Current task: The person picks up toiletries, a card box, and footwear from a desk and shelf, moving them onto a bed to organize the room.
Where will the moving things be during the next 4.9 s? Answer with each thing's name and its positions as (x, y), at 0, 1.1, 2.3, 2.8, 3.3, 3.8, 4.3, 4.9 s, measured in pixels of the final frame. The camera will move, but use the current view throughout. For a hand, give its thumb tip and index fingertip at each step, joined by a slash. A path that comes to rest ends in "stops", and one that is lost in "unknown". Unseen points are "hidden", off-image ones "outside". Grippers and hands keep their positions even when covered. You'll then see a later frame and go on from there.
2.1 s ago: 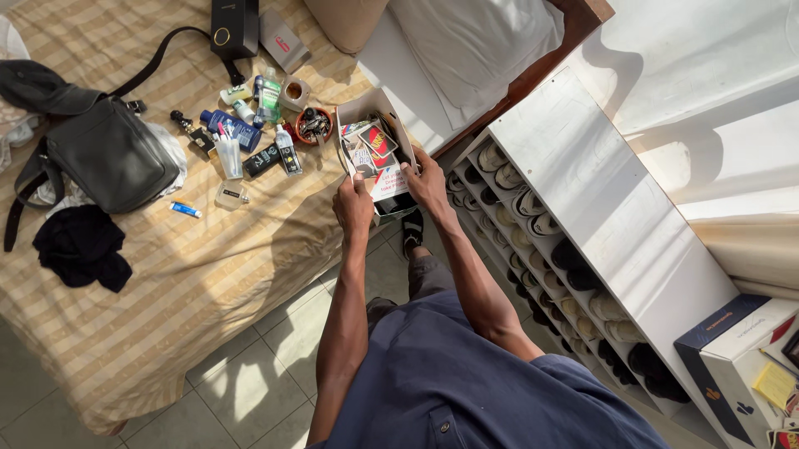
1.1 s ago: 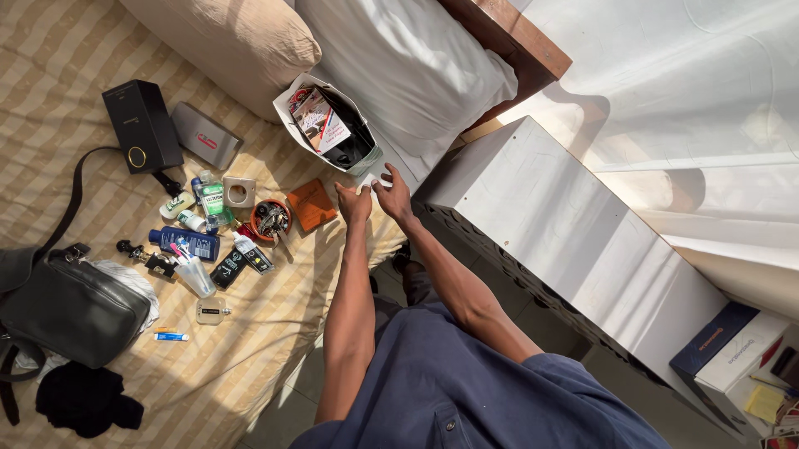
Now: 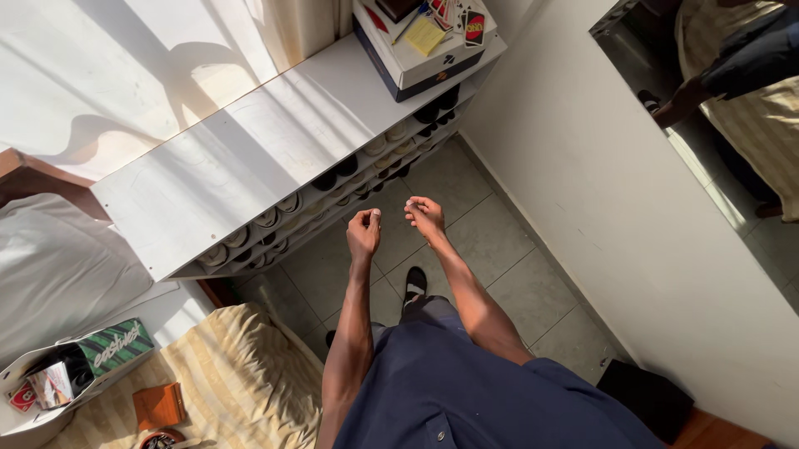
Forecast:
white and navy box topped with cards and wallet: (424, 37) (412, 34) (369, 235) (367, 400) outside outside outside outside
left hand: (377, 208)/(377, 214) (375, 28)/(364, 51) (391, 291)/(375, 287) outside outside outside outside outside
right hand: (408, 201)/(408, 198) (474, 5)/(473, 14) (395, 176)/(383, 192) (359, 369)/(362, 371) outside outside outside outside

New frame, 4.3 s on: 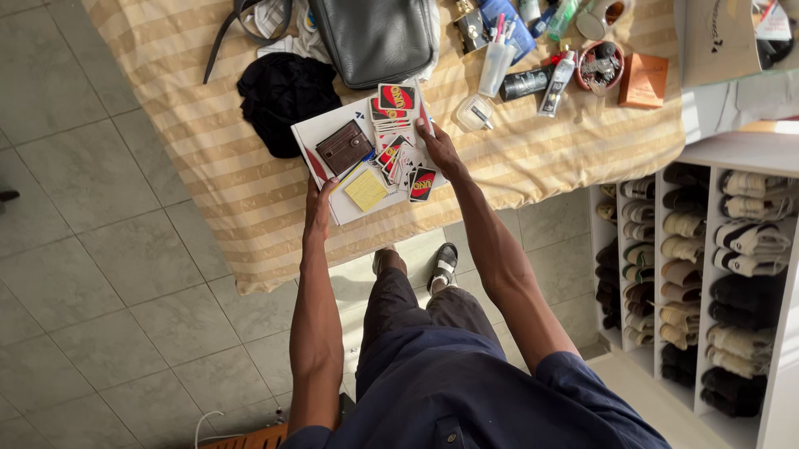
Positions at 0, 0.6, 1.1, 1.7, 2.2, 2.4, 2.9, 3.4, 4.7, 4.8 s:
white and navy box topped with cards and wallet: (368, 153) (373, 132) stops
pair of off-white sneakers: (755, 195) (755, 195) (755, 195) (755, 195) (719, 217) (705, 226) (671, 248) (551, 348) (260, 446) (235, 443)
pair of white and black sneakers: (752, 249) (752, 249) (752, 249) (752, 249) (741, 257) (736, 260) (725, 268) (609, 322) (277, 397) (250, 395)
left hand: (335, 182)/(318, 165) (469, 232)/(451, 218) (572, 358)/(572, 342) (674, 300)/(683, 279) (699, 206)/(707, 192) (691, 207)/(694, 198) (659, 278)/(654, 266) (574, 355)/(557, 352) (303, 432)/(287, 439) (279, 431)/(265, 437)
right hand: (420, 125)/(415, 127) (529, 226)/(530, 215) (620, 396)/(607, 387) (676, 305)/(698, 311) (696, 237)/(693, 243) (694, 238)/(689, 244) (674, 288)/(686, 285) (591, 354)/(599, 334) (307, 419)/(298, 392) (282, 417)/(273, 391)

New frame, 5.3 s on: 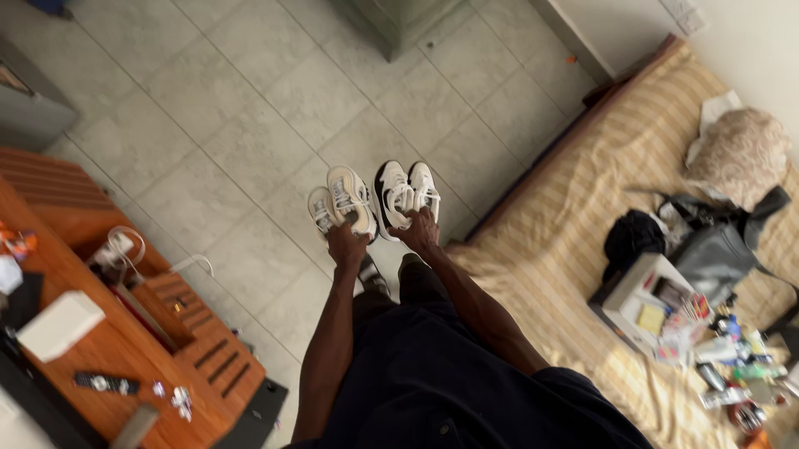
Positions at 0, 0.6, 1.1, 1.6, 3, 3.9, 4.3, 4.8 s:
pair of off-white sneakers: (342, 206) (306, 142) (264, 89) (245, 53) stops
pair of white and black sneakers: (407, 197) (367, 136) (322, 66) (303, 24) stops
left hand: (368, 236)/(347, 225) (319, 115)/(301, 99) (254, 22)/(242, 10) (246, 1)/outside (352, 245)/(369, 240) outside outside outside
right hand: (390, 236)/(406, 218) (334, 106)/(355, 90) (274, 9)/outside outside (360, 273)/(365, 309) outside outside outside

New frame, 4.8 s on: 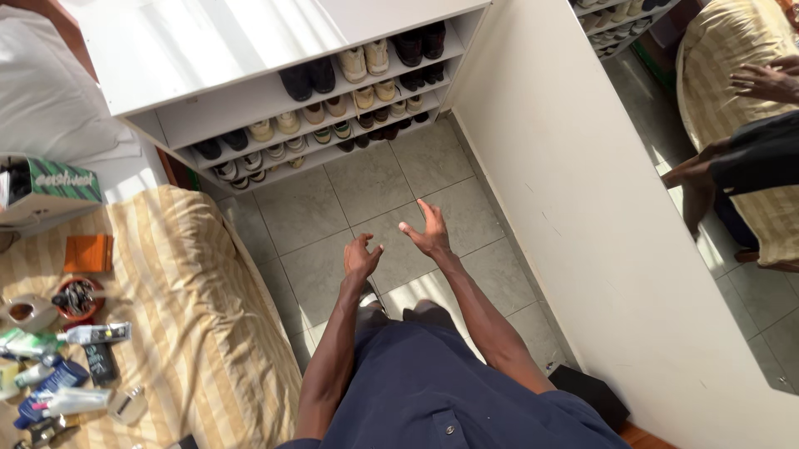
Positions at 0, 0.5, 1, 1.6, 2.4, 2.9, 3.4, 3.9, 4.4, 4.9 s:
pair of black knit sneakers: (307, 79) (307, 79) (311, 95) (316, 114) (402, 188) (465, 326) outside outside outside outside
pair of beige sneakers: (363, 60) (363, 60) (368, 83) (374, 108) (443, 252) (445, 420) outside outside outside outside
left hand: (382, 247)/(369, 236) (354, 136)/(335, 111) (331, 102)/(319, 101) (337, 112)/(324, 109) (393, 217)/(394, 200) (439, 353)/(452, 337) outside outside outside outside
right hand: (401, 228)/(422, 201) (371, 127)/(387, 98) (356, 81)/(363, 72) (360, 116)/(367, 105) (403, 241)/(420, 247) (431, 393)/(437, 416) outside outside outside outside

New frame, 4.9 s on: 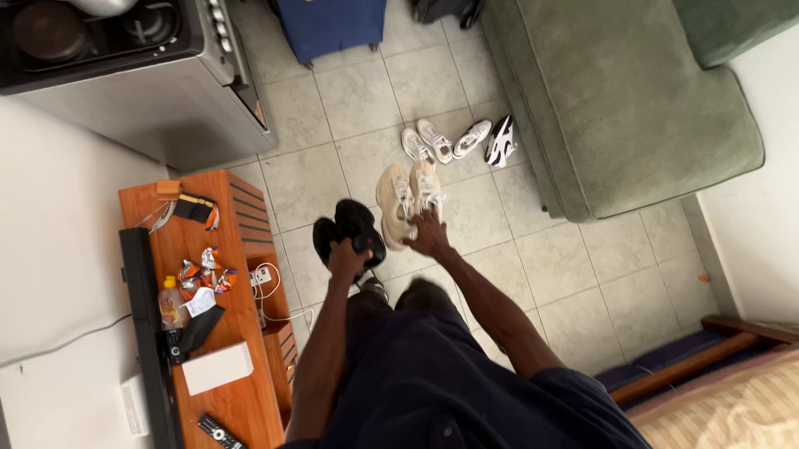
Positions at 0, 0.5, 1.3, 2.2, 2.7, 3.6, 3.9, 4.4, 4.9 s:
pair of black knit sneakers: (348, 236) (333, 180) (317, 125) stops
pair of beige sneakers: (409, 200) (381, 103) (368, 105) stops
left hand: (374, 252)/(353, 242) (344, 153)/(328, 145) (347, 113)/(335, 111) (383, 289)/(372, 303) (441, 422)/(442, 433) outside outside outside outside
right hand: (401, 240)/(410, 218) (371, 137)/(382, 121) (345, 101)/(338, 83) (362, 281)/(337, 278) (424, 423)/(403, 441) outside outside outside outside

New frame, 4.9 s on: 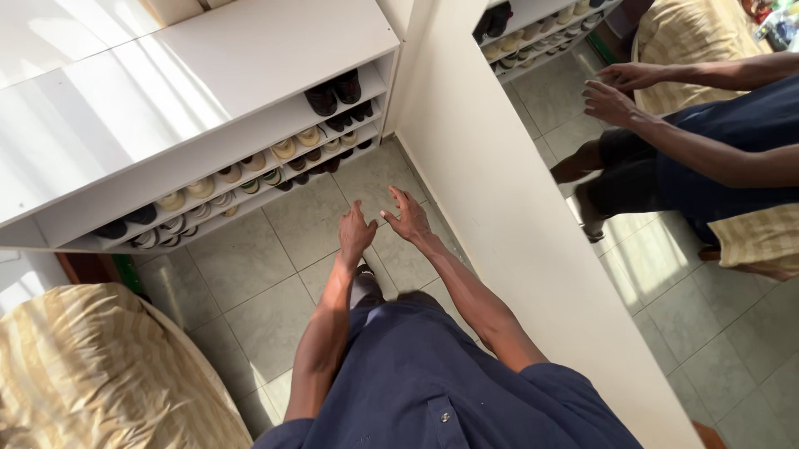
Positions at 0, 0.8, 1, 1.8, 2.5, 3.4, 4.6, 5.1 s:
black leather shoe: (321, 99) hidden hidden (319, 301) outside outside outside outside
black leather shoe: (347, 86) hidden hidden (320, 262) outside outside outside outside
left hand: (379, 225)/(360, 201) (348, 127)/(341, 112) (346, 134)/(345, 125) (370, 293)/(367, 286) outside outside outside outside
right hand: (383, 217)/(392, 189) (357, 120)/(350, 106) (361, 123)/(356, 119) (371, 265)/(372, 267) outside outside outside outside

